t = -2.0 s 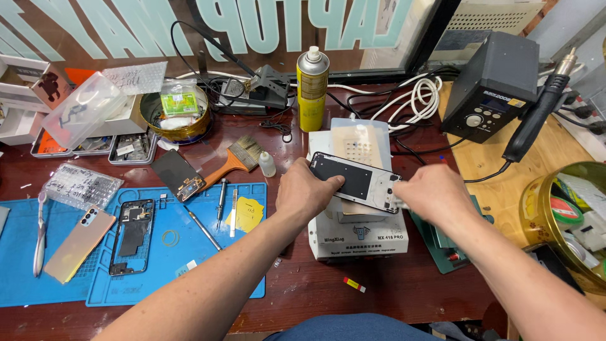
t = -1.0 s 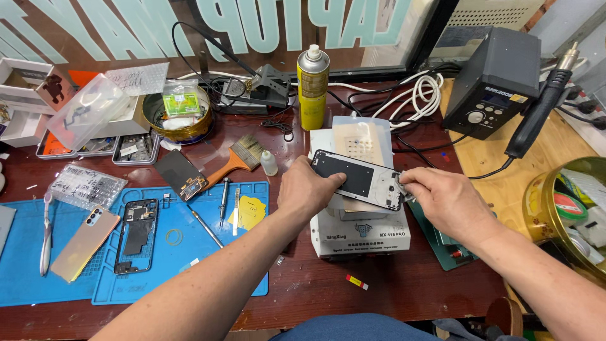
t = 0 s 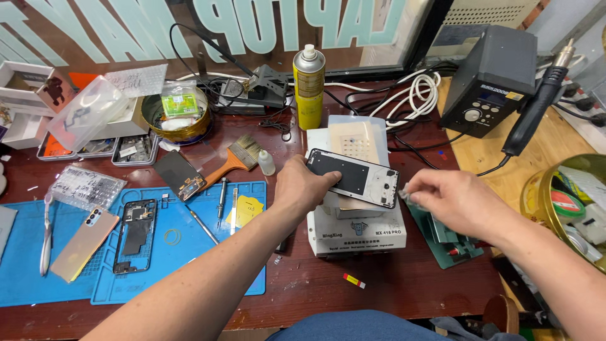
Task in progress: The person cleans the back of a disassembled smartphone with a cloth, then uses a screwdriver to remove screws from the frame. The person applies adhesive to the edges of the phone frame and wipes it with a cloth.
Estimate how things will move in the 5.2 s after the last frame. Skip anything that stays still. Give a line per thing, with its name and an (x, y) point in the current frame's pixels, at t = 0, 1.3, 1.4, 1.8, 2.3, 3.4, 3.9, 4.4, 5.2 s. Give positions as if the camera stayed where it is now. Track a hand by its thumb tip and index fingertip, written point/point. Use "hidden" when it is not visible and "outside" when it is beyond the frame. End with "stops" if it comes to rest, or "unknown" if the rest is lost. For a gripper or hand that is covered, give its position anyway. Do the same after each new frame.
silver and black phone frame: (352, 178) (352, 167) stops
small crumpled gray cloth: (407, 196) (241, 185) (211, 200) (80, 222) (62, 222) stops
black electric screwdriver: (282, 244) (282, 244) (282, 244) (282, 244) (264, 234) (441, 230) (458, 222) (406, 240) (407, 228)
left hand: (336, 176)/(314, 174) (235, 187)/(236, 189) (198, 201)/(197, 200) (57, 222)/(59, 220) (131, 193)/(138, 190) (329, 213)/(323, 217) (285, 174)/(286, 182) (319, 185)/(304, 155) (320, 180)/(310, 156)
right hand: (410, 198)/(410, 193) (260, 194)/(252, 183) (238, 200)/(233, 193) (246, 239)/(254, 231) (262, 223)/(287, 189) (410, 247)/(390, 218) (415, 205)/(409, 188) (367, 215)/(346, 193) (364, 207)/(345, 190)

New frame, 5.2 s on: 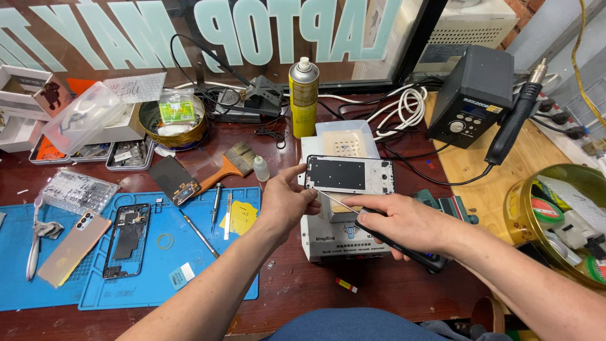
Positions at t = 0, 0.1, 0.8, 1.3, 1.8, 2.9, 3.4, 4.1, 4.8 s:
black electric screwdriver: (400, 239) (400, 239) (402, 234) (406, 227) (411, 221) (407, 223) (407, 223) (408, 225) (417, 212)
left hand: (314, 190)/(304, 166) (315, 190)/(304, 165) (315, 192)/(304, 165) (315, 193)/(304, 165) (315, 194)/(305, 167) (315, 190)/(306, 167) (314, 190)/(304, 168) (315, 190)/(306, 167) (311, 190)/(313, 179)
right hand: (358, 218)/(339, 200) (358, 219)/(339, 201) (359, 217)/(339, 199) (361, 215)/(341, 197) (362, 211)/(334, 196) (365, 213)/(344, 196) (364, 214)/(343, 195) (366, 215)/(345, 197) (384, 190)/(374, 165)

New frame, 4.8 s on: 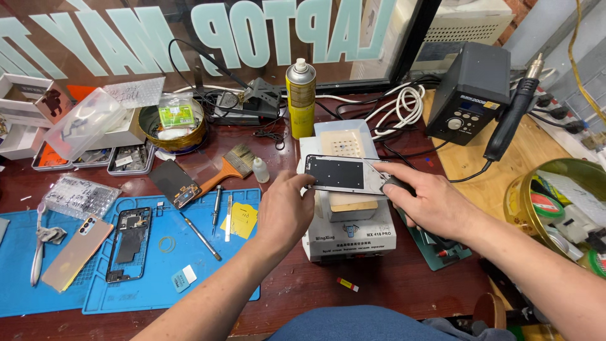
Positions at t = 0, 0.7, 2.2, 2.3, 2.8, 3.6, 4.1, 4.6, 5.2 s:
silver and black phone frame: (347, 175) (348, 176) (342, 161) (340, 168) stops
black electric screwdriver: (417, 210) (414, 203) (423, 239) (417, 244) (412, 247) (417, 245) (421, 244) (420, 244) (398, 215)
left hand: (312, 190)/(313, 179) (313, 192)/(309, 193) (354, 179)/(327, 148) (356, 183)/(324, 157) stops
right hand: (384, 190)/(374, 165) (386, 182)/(391, 164) (393, 200)/(392, 179) (383, 210)/(380, 189) (377, 212)/(375, 193) (384, 212)/(377, 193) (383, 213)/(377, 193) (383, 212)/(375, 193) (373, 186)/(373, 168)

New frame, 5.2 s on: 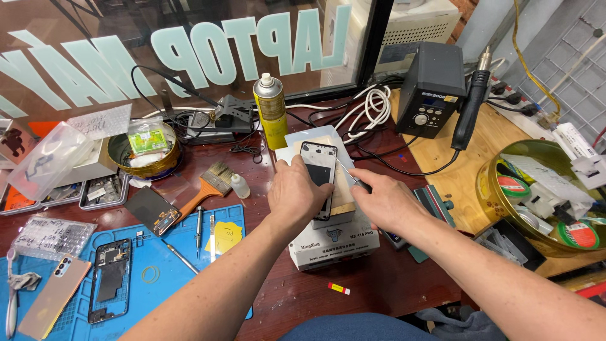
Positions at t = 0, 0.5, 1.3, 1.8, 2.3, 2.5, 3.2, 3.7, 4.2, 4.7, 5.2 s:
silver and black phone frame: (318, 178) (319, 178) (319, 178) (319, 178) (319, 178) (319, 178) (320, 180) (321, 179) (321, 179) (318, 178) (336, 171)
black electric screwdriver: (379, 214) (382, 212) (391, 210) (391, 210) (395, 206) (394, 206) (376, 201) (380, 202) (382, 201) (408, 199) (446, 212)
right hand: (351, 189)/(350, 172) (352, 184)/(354, 165) (358, 186)/(352, 169) (358, 185)/(351, 169) (361, 185)/(355, 168) (358, 181)/(353, 164) (342, 180)/(339, 164) (348, 181)/(340, 164) (347, 180)/(341, 164) (385, 171)/(381, 150) (431, 180)/(425, 163)

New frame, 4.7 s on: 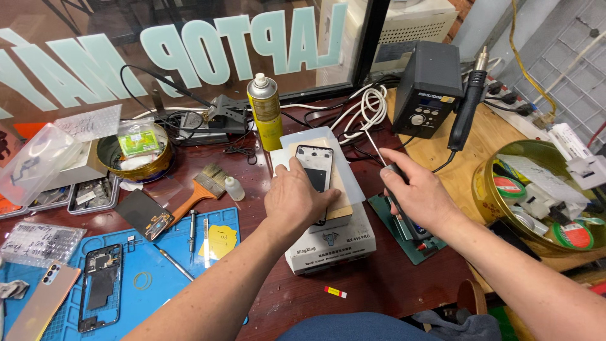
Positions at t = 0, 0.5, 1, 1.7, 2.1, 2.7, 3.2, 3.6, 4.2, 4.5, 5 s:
silver and black phone frame: (314, 180) (333, 173) stops
small crumpled gray cloth: (13, 290) (13, 290) (13, 290) (13, 290) (13, 290) (13, 290) (13, 290) (13, 290) (13, 290) (13, 290) (26, 266)
black electric screwdriver: (405, 202) (443, 214) (373, 197) (105, 265) outside outside stops
left hand: (338, 195)/(298, 170) (333, 196)/(321, 156) (322, 157)/(336, 163) (74, 233)/(85, 238) outside outside (169, 238)/(169, 237) (177, 265)/(177, 265) (185, 281)/(185, 286) (96, 266)/(98, 268) (26, 268)/(25, 270)
right hand: (382, 174)/(378, 152) (428, 182)/(423, 164) (344, 162)/(343, 145) (136, 245)/(144, 233) (174, 248)/(184, 247) (209, 249)/(219, 247) (224, 260)/(230, 259) (236, 265)/(242, 261) (231, 260)/(235, 258) (210, 261)/(218, 254) (174, 266)/(183, 259)

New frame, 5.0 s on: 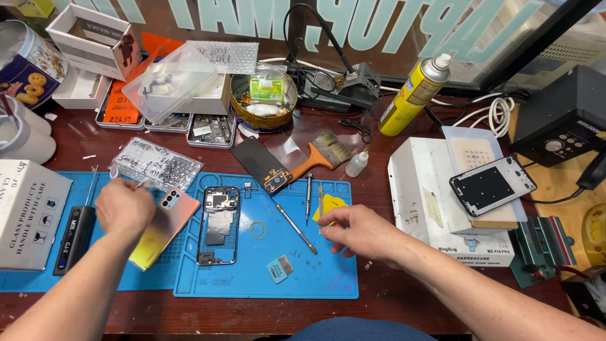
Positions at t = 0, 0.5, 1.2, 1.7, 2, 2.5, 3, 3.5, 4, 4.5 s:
silver and black phone frame: (491, 186) (491, 186) (491, 186) (491, 186) (491, 186) (486, 188) (484, 191) (481, 190) (479, 192) (473, 195)
small crumpled gray cloth: (144, 185) (365, 197) (471, 64) (448, 65) (454, 68) (514, 164) (515, 172) (518, 185) (513, 191) hidden
left hand: (141, 187)/(137, 188) (362, 200)/(354, 195) (437, 189)/(431, 187) (458, 200)/(426, 167) (485, 233)/(449, 162) (492, 228)/(454, 170) (491, 221)/(463, 194) (487, 223)/(459, 195) (486, 224)/(457, 196) (492, 228)/(455, 154)
right hand: (323, 233)/(318, 226) (371, 202)/(364, 191) (467, 68)/(466, 56) (450, 66)/(446, 63) (454, 66)/(450, 63) (518, 164)/(515, 158) (516, 180)/(513, 176) (516, 191)/(510, 187) (515, 190)/(512, 186) (488, 171)/(484, 168)

